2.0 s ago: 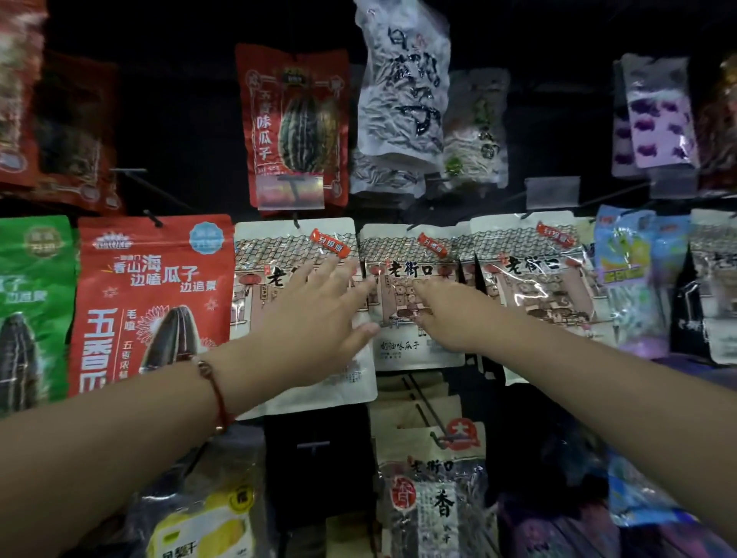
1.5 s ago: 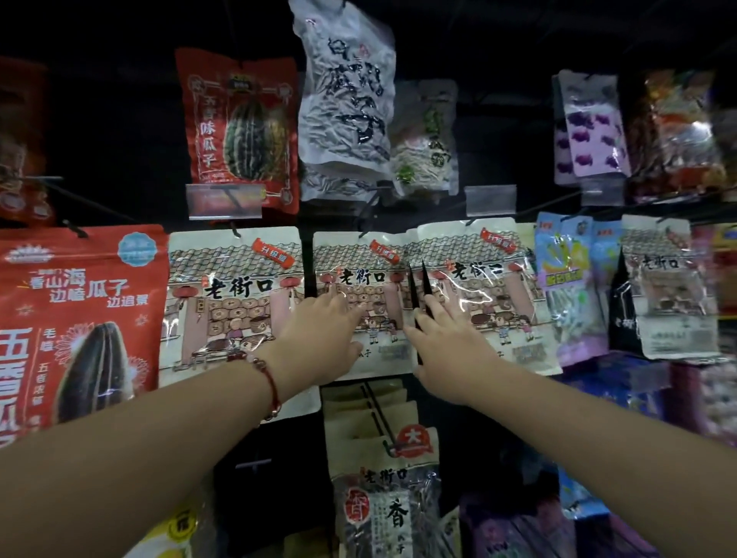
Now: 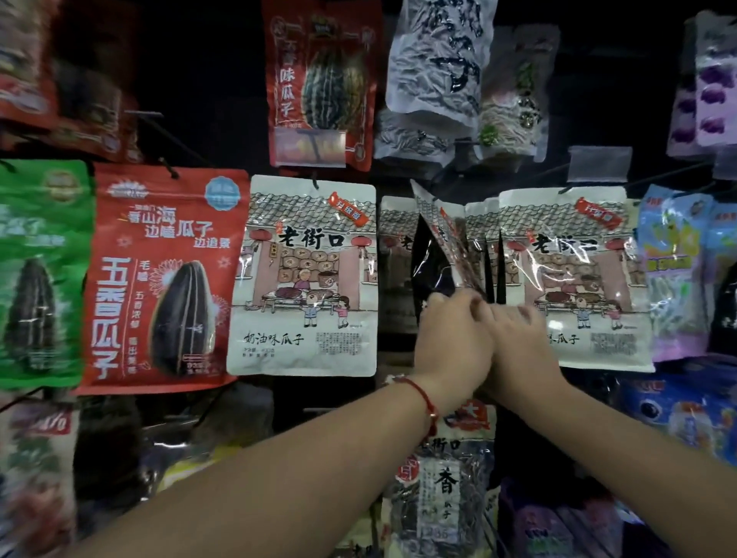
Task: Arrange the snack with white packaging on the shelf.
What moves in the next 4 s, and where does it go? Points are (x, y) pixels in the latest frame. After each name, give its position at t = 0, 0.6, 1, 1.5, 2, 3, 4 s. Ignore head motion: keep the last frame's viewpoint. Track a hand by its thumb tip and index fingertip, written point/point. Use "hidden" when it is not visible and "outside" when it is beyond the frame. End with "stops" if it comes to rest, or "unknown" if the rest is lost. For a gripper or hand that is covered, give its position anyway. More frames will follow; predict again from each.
white cream-flavor sunflower seed bag: (306, 276) (306, 276) (306, 276) (306, 281) (313, 300) (459, 283) (437, 274)
white caramel-flavor sunflower seed bag: (447, 255) (431, 267) (431, 267) (431, 267) (431, 267) hidden hidden
left hand: (474, 308)/(484, 293) (426, 363)/(416, 317) (381, 302)/(380, 252) (289, 232)/(271, 195) (288, 186)/(285, 192) (424, 186)/(419, 194) (343, 250)/(355, 206)
right hand: (469, 369)/(479, 319) (467, 382)/(471, 335) (394, 273)/(398, 250) (337, 193)/(349, 208) (345, 208)/(349, 220) (479, 200)/(486, 210) (421, 270)/(423, 222)

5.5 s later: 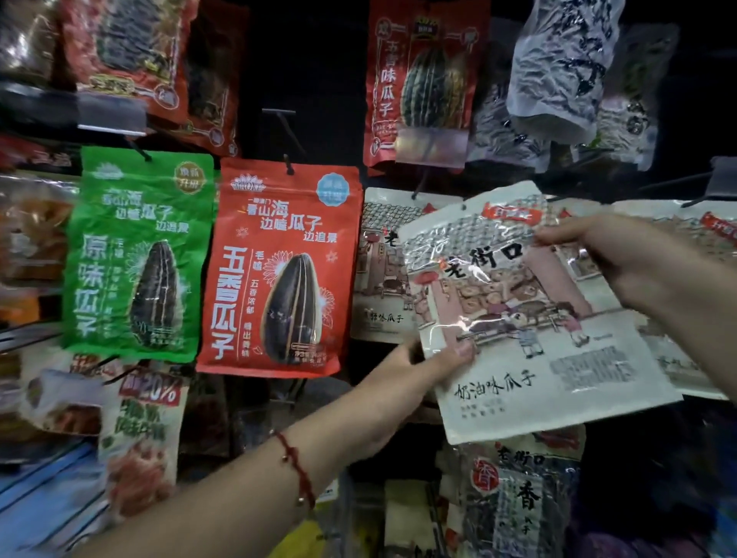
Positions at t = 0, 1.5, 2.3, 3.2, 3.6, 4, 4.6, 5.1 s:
white cream-flavor sunflower seed bag: (524, 311) (592, 282) (583, 288) (629, 292) stops
white five-spice sunflower seed bag: (697, 293) (697, 293) (697, 293) (688, 301) outside outside outside (678, 410)
left hand: (477, 348)/(456, 337) (560, 187)/(537, 196) (534, 194)/(523, 202) (671, 331)/(664, 273) (654, 337)/(634, 284) (630, 339)/(622, 292) (686, 306)/(651, 268) (675, 321)/(629, 345)
right hand: (528, 241)/(525, 242) (613, 205)/(615, 216) (593, 219)/(613, 234) (735, 299)/outside outside outside outside (722, 383)/outside

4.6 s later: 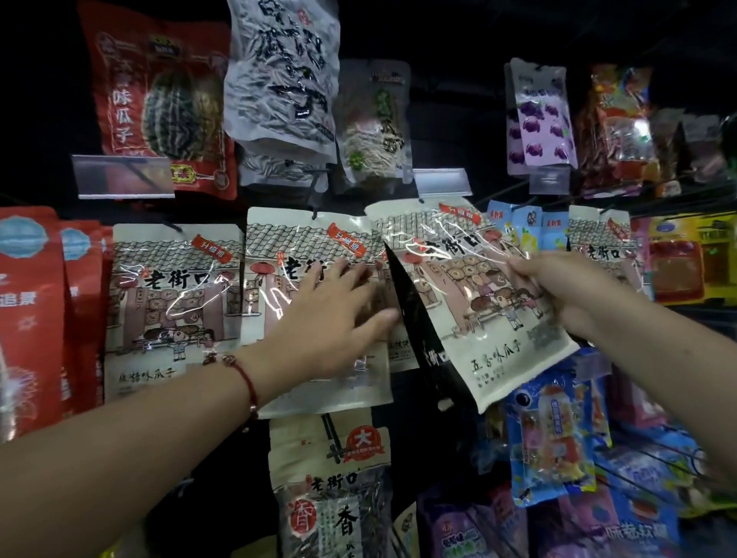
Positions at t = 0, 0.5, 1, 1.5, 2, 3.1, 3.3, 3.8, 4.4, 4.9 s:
white five-spice sunflower seed bag: (472, 297) (419, 400) (383, 486) (310, 479) (231, 475) (265, 381) (274, 367) (271, 361) (200, 362) (151, 338)
white pecan-flavor sunflower seed bag: (402, 310) (402, 310) (422, 285) (424, 287) (477, 271) (463, 279) (461, 281) (443, 283) stops
left hand: (399, 306)/(387, 272) (387, 323)/(373, 350) (368, 388)/(351, 410) (276, 384)/(266, 401) (218, 369)/(208, 373) (243, 286)/(237, 310) (254, 284)/(250, 308) (255, 277)/(245, 305) (138, 266)/(151, 292) (95, 237)/(106, 260)
right hand: (506, 263)/(505, 279) (452, 363)/(460, 378) (428, 310)/(452, 316) (442, 325)/(465, 338) (545, 276)/(549, 274) (541, 293)/(545, 297) (542, 295)/(544, 303) (512, 314)/(513, 320) (287, 272)/(319, 242) (176, 232)/(197, 244)

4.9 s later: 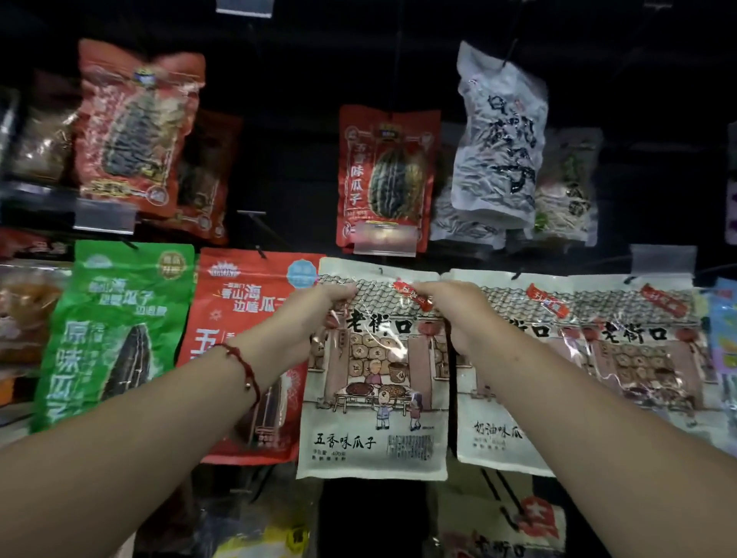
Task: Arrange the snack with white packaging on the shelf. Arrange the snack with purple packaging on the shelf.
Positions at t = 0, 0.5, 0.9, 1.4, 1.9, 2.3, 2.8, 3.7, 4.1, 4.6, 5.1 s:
white five-spice sunflower seed bag: (378, 366) (392, 351) (386, 357) (376, 349) (385, 353) (373, 353) (373, 353) (373, 353) (373, 353) hidden hidden
left hand: (362, 283)/(358, 300) (366, 265)/(362, 271) (365, 275)/(349, 284) (364, 274)/(341, 256) (370, 315)/(376, 274) (392, 390)/(388, 330) (391, 420)/(390, 347) outside outside outside outside
right hand: (412, 285)/(419, 294) (419, 260)/(427, 273) (413, 269)/(431, 286) (397, 291)/(408, 263) (421, 347)/(422, 290) (428, 368)/(436, 311) (446, 385)/(457, 326) outside outside outside outside

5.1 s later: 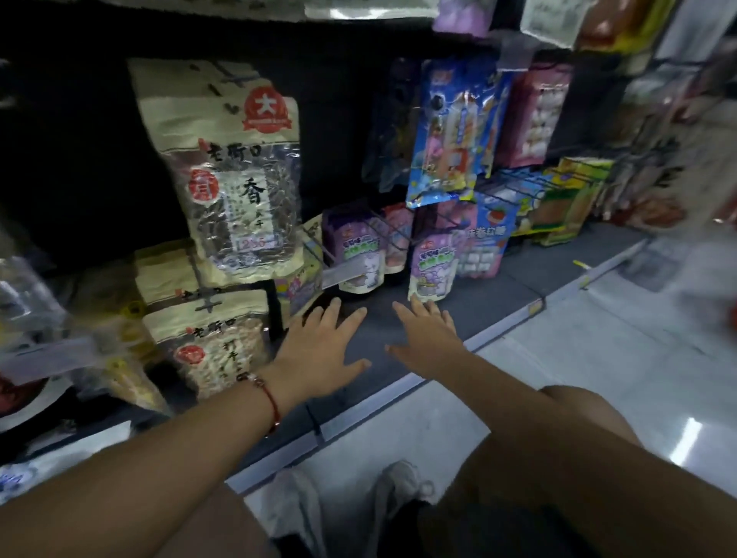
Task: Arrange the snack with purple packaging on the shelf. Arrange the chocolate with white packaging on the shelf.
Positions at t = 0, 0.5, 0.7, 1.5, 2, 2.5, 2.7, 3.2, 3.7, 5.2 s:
purple grape candy pouch: (434, 265) (434, 265) (437, 258) (447, 297) (408, 299) (405, 292) (399, 281) (390, 268) (386, 269) hidden
left hand: (371, 358)/(363, 301) (437, 295)/(430, 267) (433, 271)/(423, 255) (437, 267)/(437, 273) (399, 266)/(400, 270) (392, 247)/(383, 265) (385, 247)/(385, 257) (380, 246)/(367, 251) (375, 322)/(355, 288) outside
right hand: (385, 343)/(395, 298) (457, 295)/(474, 272) (455, 262)/(470, 251) (449, 267)/(447, 266) (414, 271)/(411, 273) (409, 261)/(407, 268) (403, 251)/(405, 265) (396, 247)/(395, 250) (402, 287)/(429, 261) (27, 551)/outside

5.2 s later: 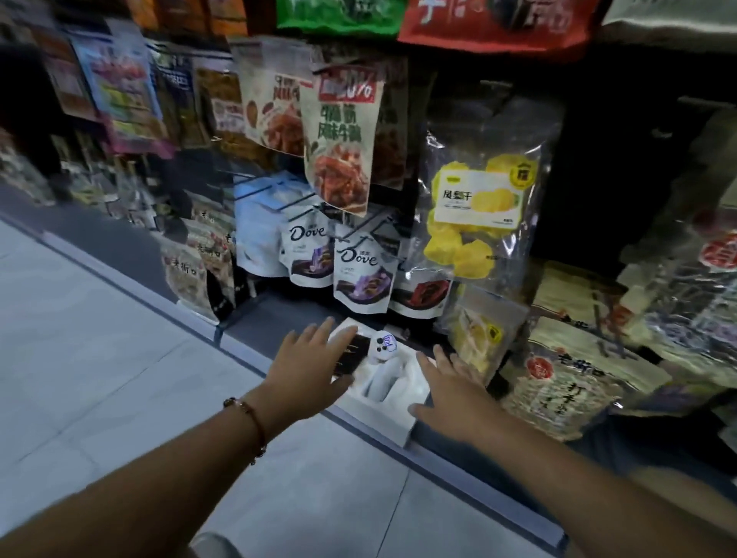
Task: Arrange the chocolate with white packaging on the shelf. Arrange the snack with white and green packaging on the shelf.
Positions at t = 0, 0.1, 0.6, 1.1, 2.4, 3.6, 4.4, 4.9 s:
white and purple Dove chocolate pouch: (365, 270) (365, 270) (365, 270) (365, 270) (285, 304) (293, 251) stops
left hand: (354, 372)/(353, 319) (343, 362)/(339, 308) (309, 350)/(294, 298) (343, 305)/(337, 269) (277, 261)/(284, 263) (287, 220)/(285, 223) (259, 277)/(240, 244) (240, 243)/(216, 181)
right hand: (407, 400)/(418, 346) (387, 385)/(398, 333) (335, 358)/(351, 306) (349, 301)/(371, 275) (290, 269)/(291, 273) (301, 226)/(303, 233) (289, 274)/(317, 245) (272, 237)/(301, 192)

